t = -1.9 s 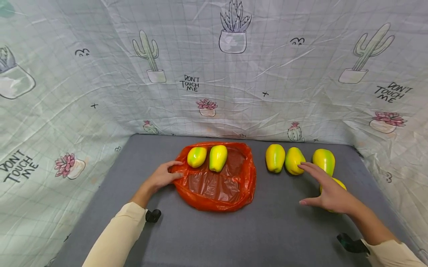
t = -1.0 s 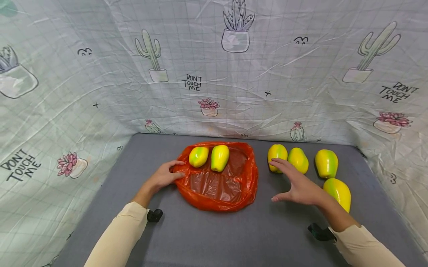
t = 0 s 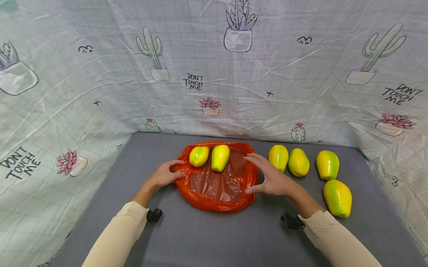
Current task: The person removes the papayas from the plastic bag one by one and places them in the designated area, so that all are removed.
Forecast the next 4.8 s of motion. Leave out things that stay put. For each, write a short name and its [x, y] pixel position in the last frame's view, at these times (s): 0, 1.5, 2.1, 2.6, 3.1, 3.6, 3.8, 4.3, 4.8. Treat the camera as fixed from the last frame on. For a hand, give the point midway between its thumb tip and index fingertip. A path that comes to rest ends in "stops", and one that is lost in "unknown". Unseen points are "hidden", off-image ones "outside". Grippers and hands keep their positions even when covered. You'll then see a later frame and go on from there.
yellow-green papaya: [220, 158] [220, 158] [218, 157] [218, 161] [221, 163] [226, 167] [229, 167] [238, 170] [246, 172]
right hand: [244, 174] [221, 158] [213, 158] [214, 161] [216, 164] [220, 167] [224, 168] [232, 172] [241, 174]

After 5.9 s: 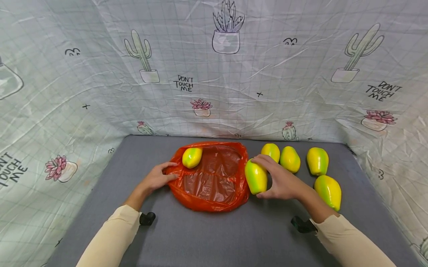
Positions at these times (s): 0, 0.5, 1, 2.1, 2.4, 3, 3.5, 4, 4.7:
yellow-green papaya: [256, 177] [262, 179] [269, 179] [284, 184] [288, 184] [293, 184] [297, 185] [299, 187] [298, 190]
right hand: [252, 179] [259, 180] [266, 181] [281, 185] [285, 186] [290, 186] [293, 187] [294, 189] [293, 192]

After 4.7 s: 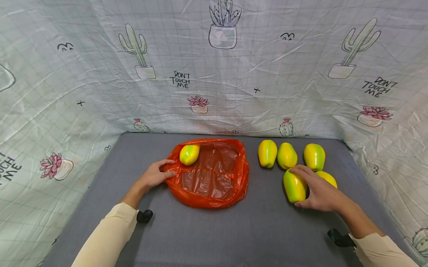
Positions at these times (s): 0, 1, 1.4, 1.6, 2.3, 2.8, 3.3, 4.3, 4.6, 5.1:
right hand: [290, 188] [290, 189] [290, 188] [290, 185] [270, 181] [252, 176] [235, 174] [213, 169] [207, 165] [198, 159]

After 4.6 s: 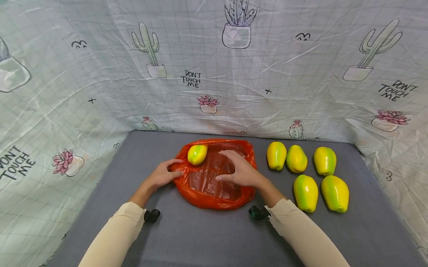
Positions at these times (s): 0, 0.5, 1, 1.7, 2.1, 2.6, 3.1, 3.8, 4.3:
yellow-green papaya: [197, 154] [197, 154] [197, 154] [197, 153] [197, 152] [195, 154] [197, 158] [203, 160] [209, 161]
right hand: [216, 166] [207, 159] [200, 155] [197, 151] [195, 151] [193, 154] [195, 157] [201, 159] [207, 161]

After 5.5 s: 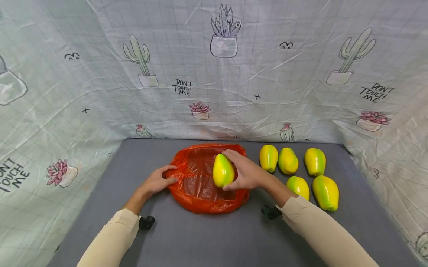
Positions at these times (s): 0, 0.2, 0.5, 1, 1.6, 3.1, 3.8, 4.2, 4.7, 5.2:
yellow-green papaya: [223, 171] [227, 172] [232, 173] [243, 175] [254, 177] [272, 181] [273, 185] [273, 186] stops
right hand: [220, 170] [223, 171] [228, 172] [239, 174] [250, 176] [270, 180] [271, 184] [271, 185] [270, 187] [270, 188]

